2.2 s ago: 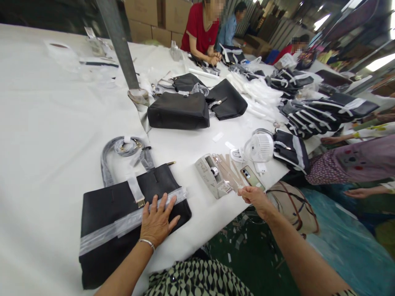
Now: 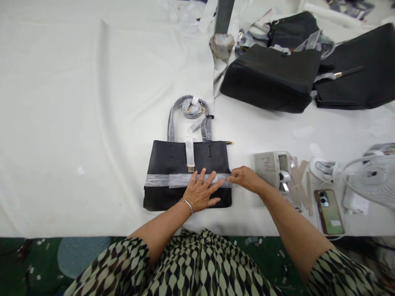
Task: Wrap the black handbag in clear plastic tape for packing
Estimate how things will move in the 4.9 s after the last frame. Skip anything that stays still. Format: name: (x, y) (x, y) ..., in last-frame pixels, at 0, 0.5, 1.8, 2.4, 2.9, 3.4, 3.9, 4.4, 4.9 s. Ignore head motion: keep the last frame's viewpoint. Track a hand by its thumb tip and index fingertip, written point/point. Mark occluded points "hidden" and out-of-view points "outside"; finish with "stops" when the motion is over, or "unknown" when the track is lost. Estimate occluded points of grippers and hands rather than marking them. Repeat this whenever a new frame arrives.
right hand: (227, 178)/(236, 182) (227, 178)/(235, 179) (237, 179)/(238, 177) (231, 185)/(233, 180) (231, 193)/(230, 187) (229, 186)/(233, 185) (236, 192)/(244, 180) (217, 198)/(231, 180) (318, 210)/(306, 209)

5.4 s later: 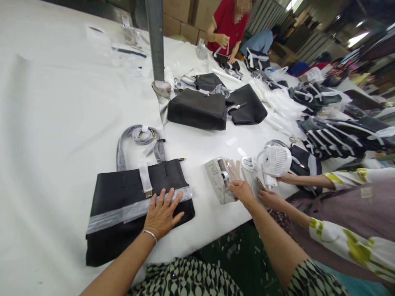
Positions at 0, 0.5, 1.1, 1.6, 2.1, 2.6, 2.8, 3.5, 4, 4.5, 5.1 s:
left hand: (181, 211)/(181, 194) (181, 211)/(181, 194) (183, 214)/(181, 194) (181, 215)/(180, 195) (181, 218)/(182, 197) (182, 217)/(184, 199) (182, 217)/(184, 199) (182, 217)/(184, 199) (182, 217)/(185, 198) (181, 218)/(183, 199) (142, 222)/(133, 200)

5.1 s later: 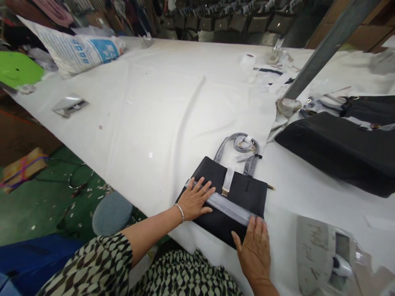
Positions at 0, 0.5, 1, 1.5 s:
black handbag with plastic-wrapped handles: (225, 201) (225, 201) (213, 198) (220, 200)
right hand: (234, 232)/(254, 219) (238, 233)/(255, 219) (236, 230)/(253, 216) (242, 230)/(260, 212)

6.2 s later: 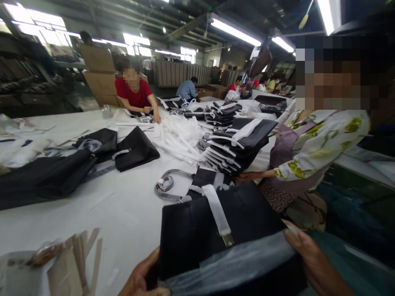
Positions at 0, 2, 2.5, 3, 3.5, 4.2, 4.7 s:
black handbag with plastic-wrapped handles: (225, 243) (209, 208) (213, 209) (177, 227) (188, 225) (184, 233) (184, 233)
left hand: (169, 284)/(177, 238) (205, 219)/(196, 219) (202, 217)/(192, 217) (151, 222)/(148, 219) (151, 219)/(147, 220) (156, 175)/(156, 175) (167, 163)/(170, 163)

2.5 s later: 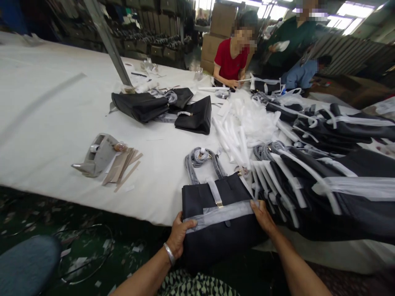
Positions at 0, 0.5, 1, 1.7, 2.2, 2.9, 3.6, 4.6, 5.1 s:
black handbag with plastic-wrapped handles: (221, 218) (184, 198) (192, 206) (185, 207) (185, 207) (182, 216) (183, 213) (185, 212) (199, 192)
small plastic-wrapped bag tag: hidden hidden hidden hidden hidden hidden (222, 167) (226, 168) (230, 163)
left hand: (196, 219)/(191, 208) (160, 181)/(162, 176) (162, 178)/(162, 176) (187, 148)/(188, 147) (209, 144)/(211, 146) (209, 141)/(211, 143) (208, 145)/(212, 143) (206, 170)/(208, 168) (205, 172)/(207, 171)
right hand: (252, 199)/(254, 201) (216, 195)/(221, 199) (219, 196)/(224, 200) (237, 181)/(235, 182) (213, 152)/(212, 149) (217, 162)/(214, 166) (225, 167)/(222, 167) (226, 170)/(223, 169) (229, 163)/(229, 168)

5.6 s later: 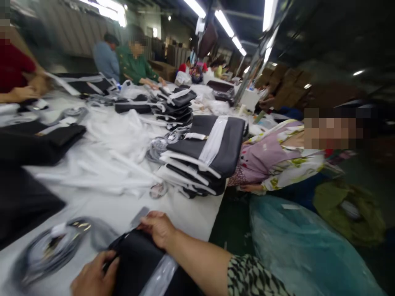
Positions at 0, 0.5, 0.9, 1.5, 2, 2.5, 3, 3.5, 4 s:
black handbag with plastic-wrapped handles: (142, 265) outside outside outside outside outside outside outside outside
small plastic-wrapped bag tag: (140, 217) (139, 223) (93, 266) (82, 272) outside outside outside outside hidden
right hand: (142, 222)/(147, 223) (139, 225)/(141, 225) (98, 264)/(104, 260) (91, 265)/(94, 264) (89, 270)/(92, 271) (97, 275)/(97, 280) (91, 278)/(90, 289) (107, 270)/(105, 284) (112, 259)/(109, 265)

